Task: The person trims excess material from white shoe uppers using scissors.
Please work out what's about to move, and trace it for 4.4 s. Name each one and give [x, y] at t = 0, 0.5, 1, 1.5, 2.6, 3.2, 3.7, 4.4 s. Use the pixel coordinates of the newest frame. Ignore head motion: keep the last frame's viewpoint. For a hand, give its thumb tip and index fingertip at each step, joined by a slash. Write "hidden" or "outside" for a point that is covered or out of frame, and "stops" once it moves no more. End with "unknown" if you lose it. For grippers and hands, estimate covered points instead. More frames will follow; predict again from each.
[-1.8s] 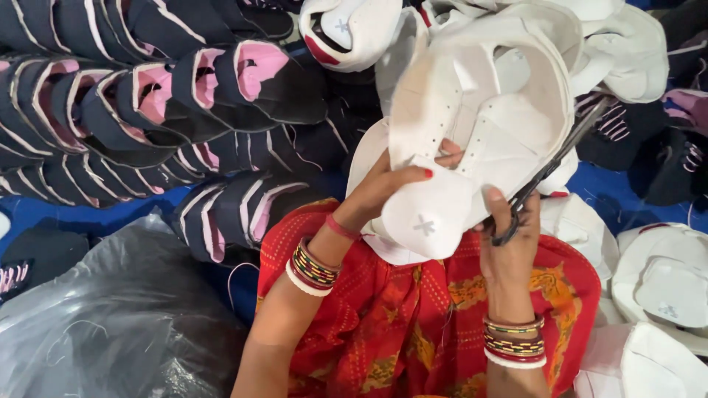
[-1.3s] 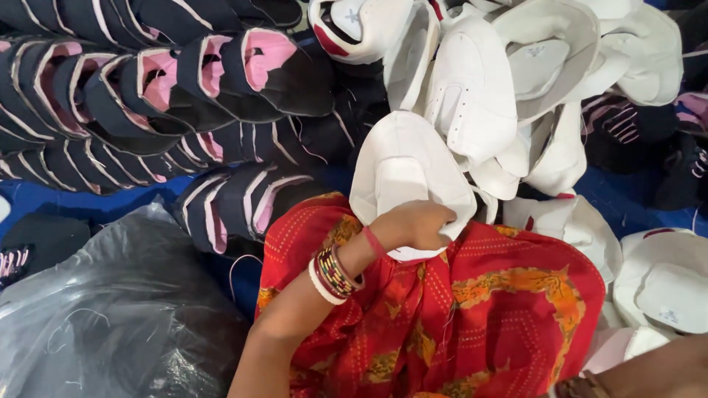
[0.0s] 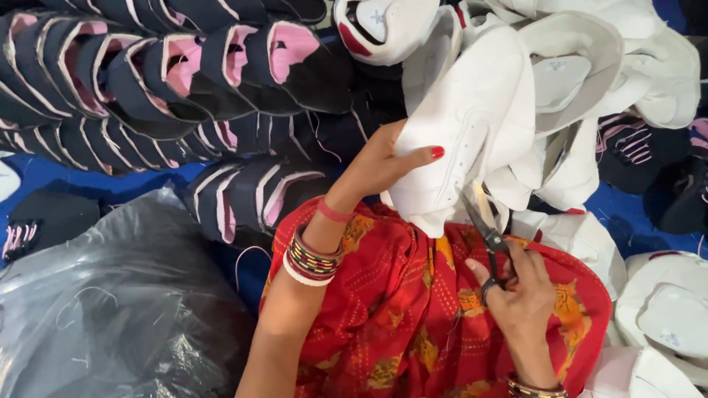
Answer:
black-handled scissors: [489, 234] [501, 224] [502, 220] [513, 222] [595, 180] [581, 184] [504, 218] [498, 217]
white shoe upper: [465, 127] [466, 135] [470, 155] [472, 162] [497, 176] [507, 140] [509, 151] [502, 164]
left hand: [436, 156]/[441, 137] [436, 157]/[445, 139] [442, 171]/[446, 161] [438, 166]/[446, 163] [442, 175]/[459, 168] [456, 199]/[477, 172] [447, 211]/[485, 152] [437, 215]/[474, 172]
right hand: [471, 263]/[507, 240] [478, 251]/[510, 231] [494, 251]/[522, 222] [506, 252]/[535, 223] [562, 205]/[545, 185] [524, 198]/[560, 188] [511, 254]/[529, 230] [510, 252]/[507, 234]

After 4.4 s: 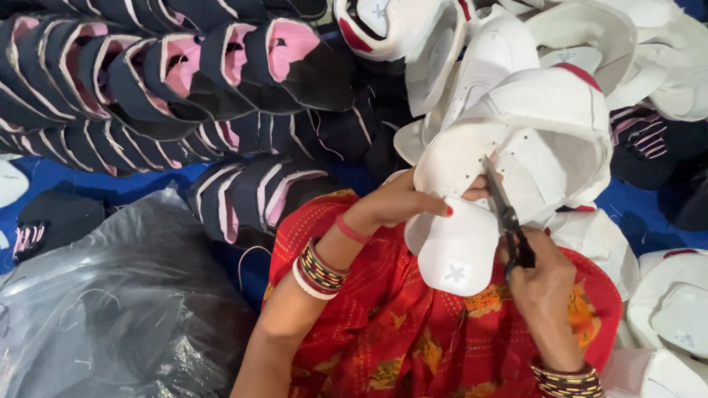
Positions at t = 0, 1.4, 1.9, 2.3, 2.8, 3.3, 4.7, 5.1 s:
black-handled scissors: [506, 216] [694, 346] [597, 206] [510, 182] [687, 163] [537, 184] [504, 228] [507, 226]
white shoe upper: [511, 160] [670, 186] hidden hidden hidden hidden hidden hidden
white shoe upper: hidden [466, 205] [464, 210] [456, 189] [490, 113] [467, 119] [500, 122] [497, 123]
left hand: [441, 214]/[481, 168] [452, 166]/[462, 146] [455, 189]/[454, 159] [449, 166]/[467, 155] [467, 213]/[467, 179] [362, 127]/[381, 117] [452, 189]/[471, 162] [454, 191]/[472, 165]
right hand: [517, 253]/[515, 234] [637, 261]/[651, 256] [576, 199]/[601, 188] [501, 205]/[526, 193] [597, 186]/[635, 172] [495, 211]/[498, 191] [525, 269]/[532, 234] [523, 266]/[530, 232]

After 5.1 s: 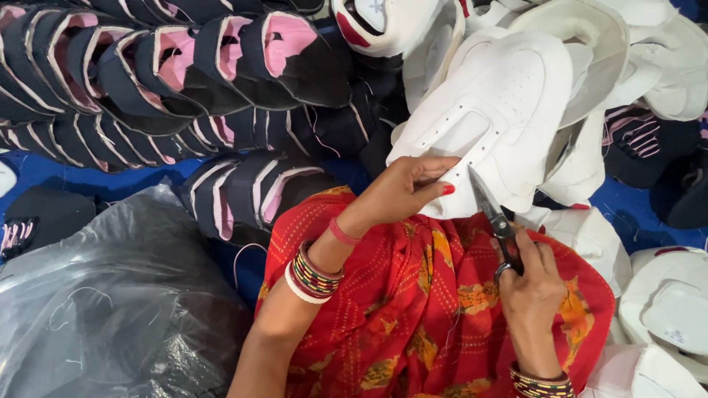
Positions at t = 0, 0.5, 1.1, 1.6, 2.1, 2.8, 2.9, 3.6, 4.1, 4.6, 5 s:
black-handled scissors: [498, 223] [539, 208] [566, 201] [551, 233] [567, 198] [504, 230] [503, 231] [547, 228] [495, 234] [516, 234] [499, 192]
white shoe upper: [489, 122] [497, 122] [505, 126] [502, 142] [506, 136] [476, 108] [487, 110] [490, 119] [505, 129] [502, 122] [509, 120]
left hand: [447, 189]/[465, 164] [446, 190]/[467, 164] [449, 192]/[470, 166] [434, 182]/[459, 166] [430, 163]/[451, 128] [408, 194]/[416, 171] [406, 200]/[416, 177] [411, 199]/[426, 172] [419, 204]/[429, 186] [419, 204]/[430, 183] [429, 206]/[438, 188]
right hand: [513, 263]/[520, 229] [526, 233]/[555, 219] [540, 220]/[564, 212] [562, 203]/[513, 184] [487, 212]/[511, 207] [491, 257]/[527, 237] [491, 261]/[526, 240] [500, 265]/[512, 243] [483, 266]/[510, 240] [488, 262]/[512, 245] [488, 224]/[509, 205]

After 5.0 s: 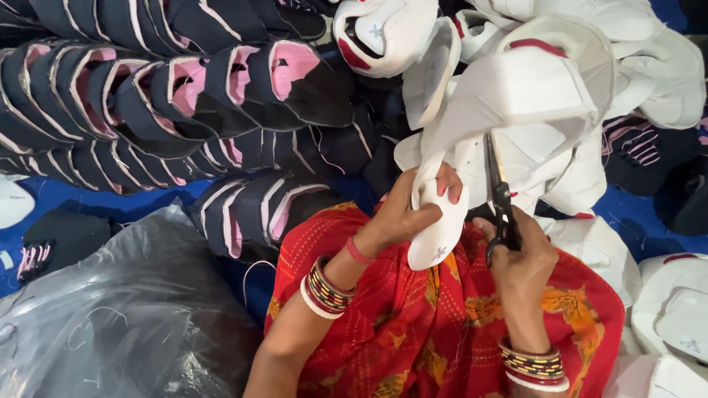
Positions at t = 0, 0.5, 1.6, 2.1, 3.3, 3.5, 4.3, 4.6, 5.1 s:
black-handled scissors: [500, 197] [564, 219] [642, 214] [619, 223] [598, 169] [570, 172] [519, 230] [448, 229] [455, 223]
white shoe upper: [503, 127] [485, 135] [510, 143] [497, 149] hidden hidden hidden hidden hidden
white shoe upper: hidden hidden hidden hidden [515, 135] [501, 141] [418, 100] [416, 103] [430, 113]
left hand: [430, 211]/[438, 193] [427, 173]/[451, 145] [418, 154]/[408, 92] [423, 165]/[417, 99] [446, 183]/[453, 171] [457, 185]/[458, 165] [432, 173]/[418, 130] [428, 176]/[417, 135] [433, 187]/[431, 139]
right hand: [490, 229]/[510, 210] [507, 236]/[527, 225] [599, 206]/[621, 188] [577, 214]/[595, 199] [564, 184]/[586, 178] [517, 183]/[539, 178] [500, 247]/[527, 228] [435, 256]/[458, 238] [441, 249]/[464, 230]

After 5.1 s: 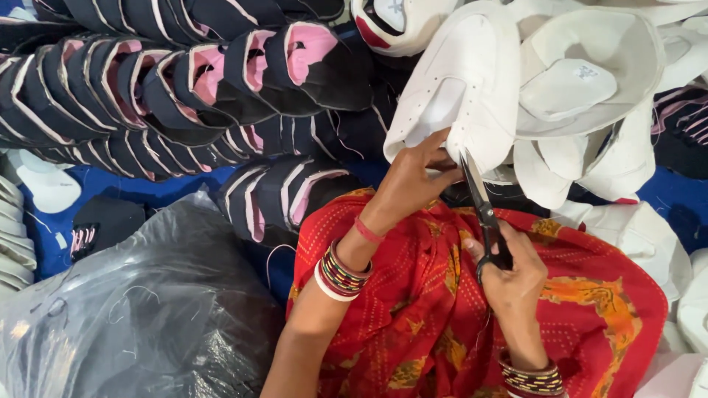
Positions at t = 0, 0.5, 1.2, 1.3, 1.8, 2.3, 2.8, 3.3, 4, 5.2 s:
black-handled scissors: [486, 213] [494, 213] [489, 202] [486, 200] [481, 198] [503, 199] [581, 153] [580, 187] [592, 156] [544, 212]
white shoe upper: [457, 94] [462, 93] [459, 91] [456, 89] [455, 89] [462, 94] [485, 103] [479, 127] [495, 144] [485, 129]
white shoe upper: [586, 75] [586, 75] [586, 75] [586, 75] [586, 75] [586, 75] [586, 75] [586, 75] [607, 104] [655, 55]
left hand: [459, 175]/[457, 123] [465, 179]/[456, 127] [464, 179]/[459, 132] [462, 176]/[459, 133] [460, 174]/[458, 133] [464, 172]/[451, 123] [460, 173]/[453, 125] [435, 147]/[443, 137] [435, 149]/[465, 144] [452, 211]/[442, 125]
right hand: [470, 241]/[496, 220] [475, 244]/[496, 221] [471, 235]/[483, 214] [470, 236]/[482, 216] [461, 230]/[474, 208] [474, 227]/[494, 209] [517, 173]/[551, 169] [535, 206]/[561, 194] [537, 191]/[570, 173] [504, 234]/[510, 212]

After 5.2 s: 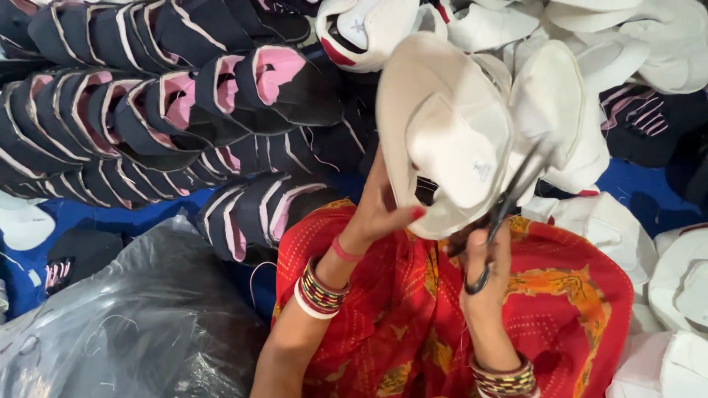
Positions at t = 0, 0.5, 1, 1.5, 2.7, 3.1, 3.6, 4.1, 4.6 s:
black-handled scissors: [507, 205] [551, 162] [620, 143] [459, 221] [460, 190] [476, 212] [511, 202] [573, 80] [559, 56]
white shoe upper: [445, 133] [454, 201] [473, 153] [466, 133] [469, 120] [398, 115] [420, 126] [449, 162] [445, 162]
left hand: [421, 210]/[406, 132] [373, 200]/[445, 186] [410, 224]/[415, 218] [419, 229]/[404, 210] [425, 227]/[414, 203] [368, 175]/[382, 172] [377, 191]/[392, 184] [368, 179]/[395, 170] [363, 173]/[396, 157]
right hand: [472, 229]/[478, 208] [505, 188]/[536, 173] [550, 174]/[586, 169] [442, 246]/[468, 227] [438, 204]/[464, 188] [447, 231]/[470, 217] [463, 218]/[482, 212] [522, 115]/[524, 98] [482, 105]/[489, 89]

